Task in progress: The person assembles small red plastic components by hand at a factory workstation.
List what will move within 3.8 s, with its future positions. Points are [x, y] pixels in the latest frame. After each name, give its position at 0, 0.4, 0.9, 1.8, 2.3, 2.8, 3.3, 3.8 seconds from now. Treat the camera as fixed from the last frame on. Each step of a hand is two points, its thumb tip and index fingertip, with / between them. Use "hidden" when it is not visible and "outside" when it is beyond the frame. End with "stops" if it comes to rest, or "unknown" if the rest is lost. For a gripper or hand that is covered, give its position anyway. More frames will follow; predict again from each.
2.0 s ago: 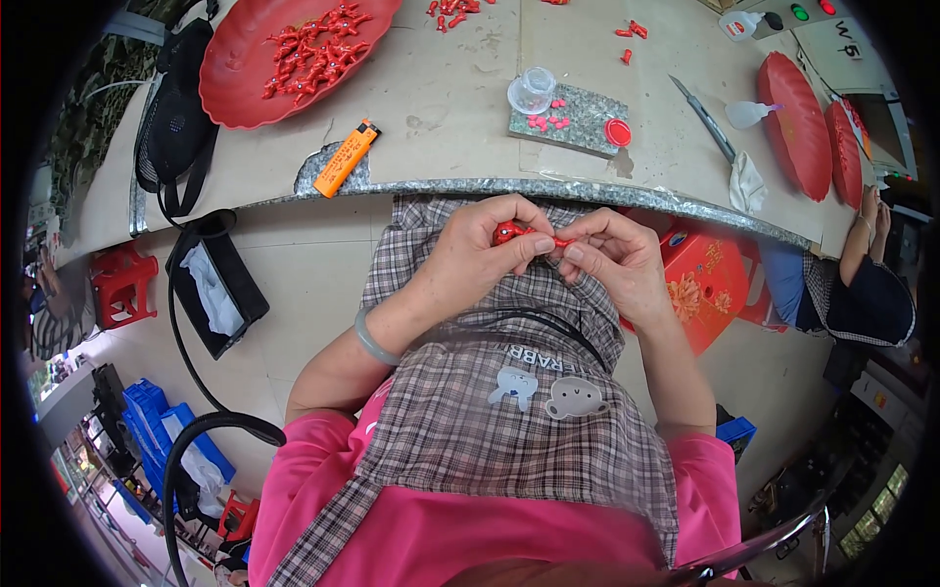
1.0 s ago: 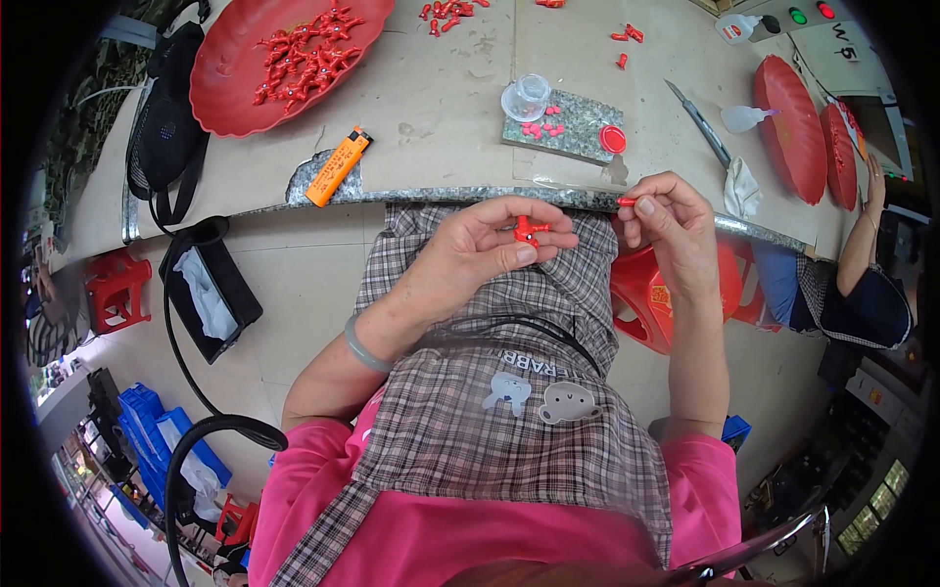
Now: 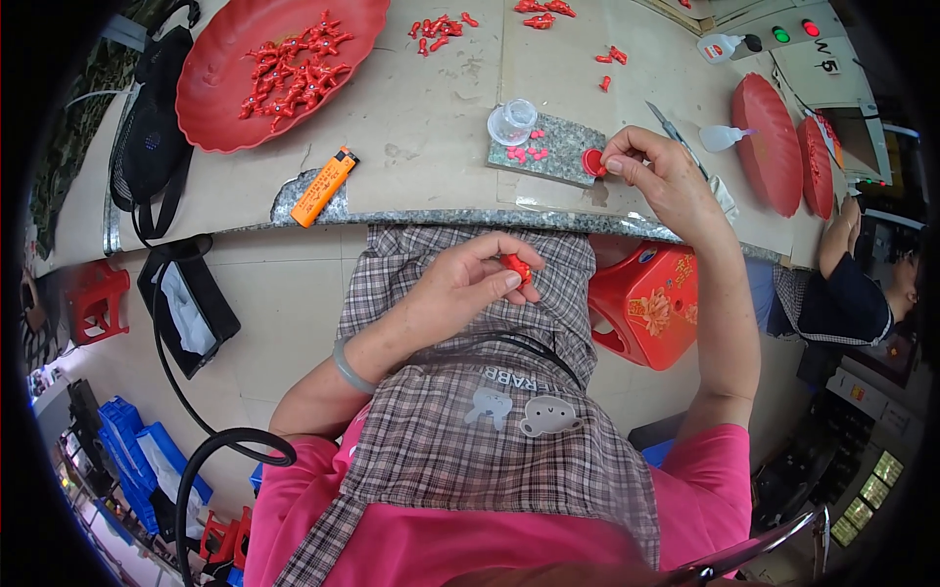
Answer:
red plastic figurine body: [517, 269] [517, 273] [521, 273] [519, 266] [517, 247] [524, 257] [525, 266] [526, 287]
small red plastic limb: [602, 169] [600, 168] [599, 168] [608, 173] [588, 233] [547, 264] [543, 272] hidden
left hand: [521, 279]/[537, 262] [519, 283]/[532, 266] [519, 284]/[536, 262] [515, 274]/[528, 251] [514, 256]/[524, 235] [516, 264]/[527, 243] [517, 272]/[528, 253] [519, 291]/[529, 277]
right hand: [609, 160]/[615, 165] [609, 155]/[618, 157] [609, 156]/[617, 157] [620, 163]/[625, 163] [596, 227]/[590, 222] [554, 268]/[554, 257] [546, 278]/[550, 262] [541, 295]/[550, 290]

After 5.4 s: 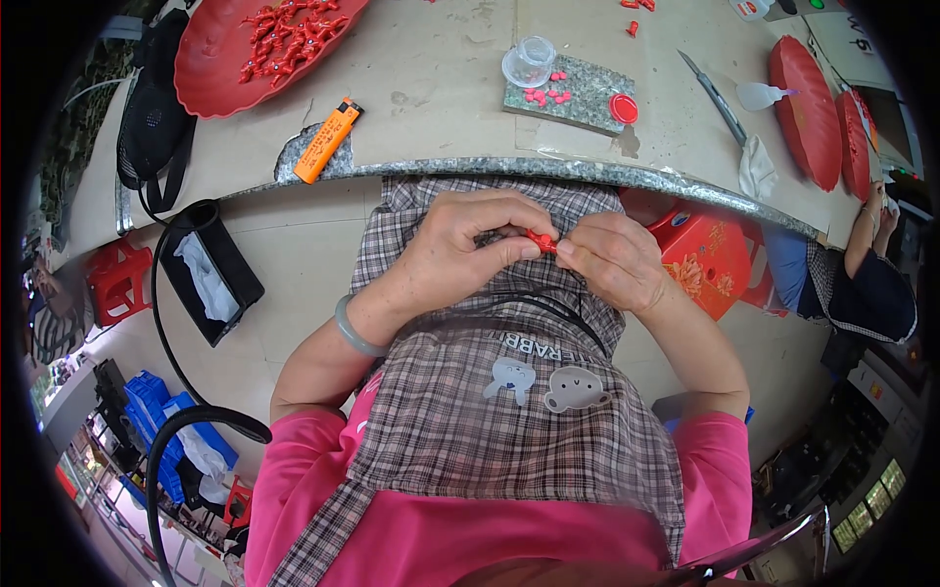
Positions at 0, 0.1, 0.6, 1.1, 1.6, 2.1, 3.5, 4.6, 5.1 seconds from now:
red plastic figurine body: [542, 242] [542, 242] [541, 241] [539, 224] [533, 220] [537, 233] [530, 217] hidden hidden
left hand: [534, 247]/[546, 233] [533, 250]/[545, 233] [534, 249]/[546, 230] [530, 234]/[542, 213] [527, 222]/[540, 203] [535, 238]/[541, 220] [526, 222]/[538, 201] [302, 62]/[307, 39] [295, 8]/outside
right hand: [554, 256]/[562, 244] [553, 256]/[562, 244] [555, 255]/[562, 241] [552, 237]/[560, 221] [556, 226]/[559, 213] [556, 236]/[562, 225] [574, 213]/[572, 218] [606, 210]/[601, 216] [639, 195]/[636, 197]

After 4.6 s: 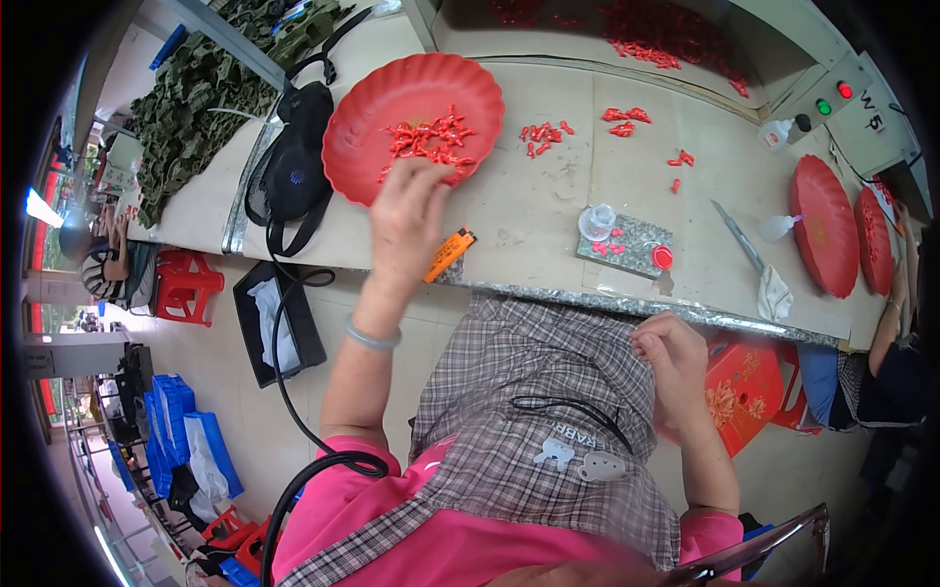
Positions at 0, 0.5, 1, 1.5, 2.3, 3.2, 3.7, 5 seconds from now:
red plastic figurine body: [621, 129] [621, 129] hidden hidden [595, 324] [607, 324] [603, 327] [603, 340]
small red plastic limb: [676, 185] [676, 185] [676, 185] [684, 187] [613, 325] [667, 300] [679, 266] [664, 257]
left hand: [438, 185]/[446, 170] [434, 136]/[430, 104] [622, 123]/[633, 115] [615, 128]/[620, 121] [607, 334]/[608, 319] [599, 327]/[610, 309] [598, 334]/[615, 316] [596, 348]/[613, 332]
right hand: [642, 333]/[638, 338] [668, 321]/[666, 324] [699, 209]/[695, 194] [689, 193]/[691, 187] [623, 342]/[624, 328] [674, 303]/[670, 292] [685, 267]/[680, 259] [685, 266]/[674, 254]

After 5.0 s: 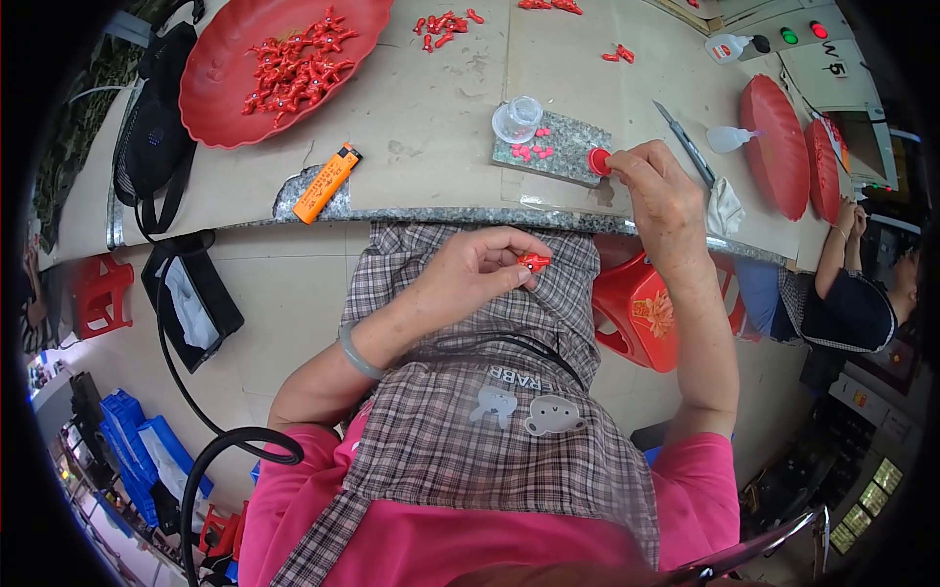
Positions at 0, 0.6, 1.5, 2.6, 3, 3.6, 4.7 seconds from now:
small red plastic limb: [605, 164] [603, 165] [626, 175] [562, 253] [558, 257] hidden [552, 263]
right hand: [629, 175]/[617, 161] [629, 179]/[615, 162] [631, 178]/[632, 169] [575, 254]/[570, 250] [566, 258]/[565, 253] [548, 281]/[560, 267] [547, 275]/[554, 248]

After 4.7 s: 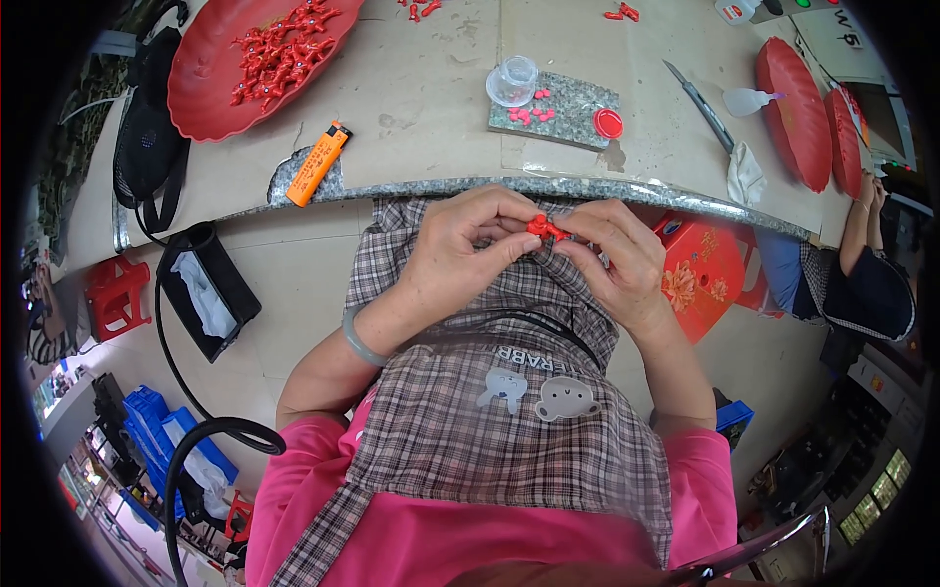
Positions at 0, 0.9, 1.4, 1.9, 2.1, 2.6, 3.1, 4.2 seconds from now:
red plastic figurine body: [540, 226] [537, 238] [537, 245] stops
left hand: [533, 236]/[538, 218] [529, 246]/[536, 227] [530, 254]/[537, 236] [530, 263]/[537, 247] [530, 262]/[537, 247] [529, 261]/[536, 246] [528, 259]/[535, 243] [519, 252]/[529, 239]
right hand: [556, 247]/[562, 218] [543, 252]/[558, 235] [545, 259]/[555, 242] [545, 265]/[554, 249] stops

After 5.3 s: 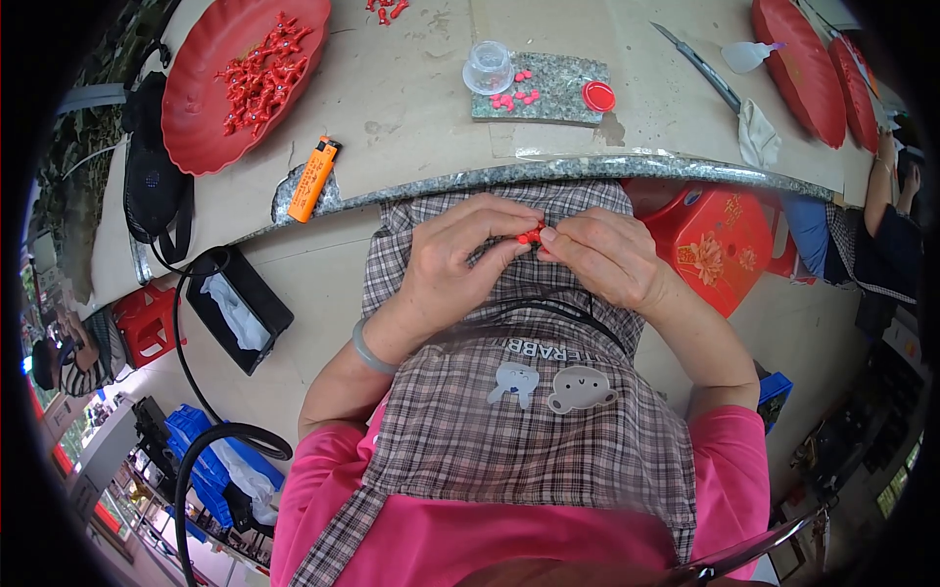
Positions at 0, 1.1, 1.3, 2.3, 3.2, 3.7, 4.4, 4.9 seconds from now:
red plastic figurine body: [530, 236] [520, 213] [518, 216] hidden [546, 219] [542, 221] [536, 225] [511, 227]
small red plastic limb: hidden [529, 190] [528, 193] hidden [566, 238] [564, 230] [551, 220] [524, 221]
small white cloth: [758, 135] [759, 136] [760, 140] [545, 247] [581, 216] [610, 238] [784, 109] hidden
left hand: [521, 240]/[528, 223] [496, 202]/[543, 181] [494, 205]/[546, 183] [542, 247]/[561, 219] [542, 236]/[546, 204] [535, 234]/[542, 204] [541, 250]/[536, 223] [519, 254]/[529, 209]
right hand: [540, 252]/[549, 235] [752, 136]/[774, 121] [758, 138]/[773, 127] [572, 245]/[559, 231] [592, 207]/[587, 191] [617, 231]/[626, 213] [640, 29]/[627, 4] outside

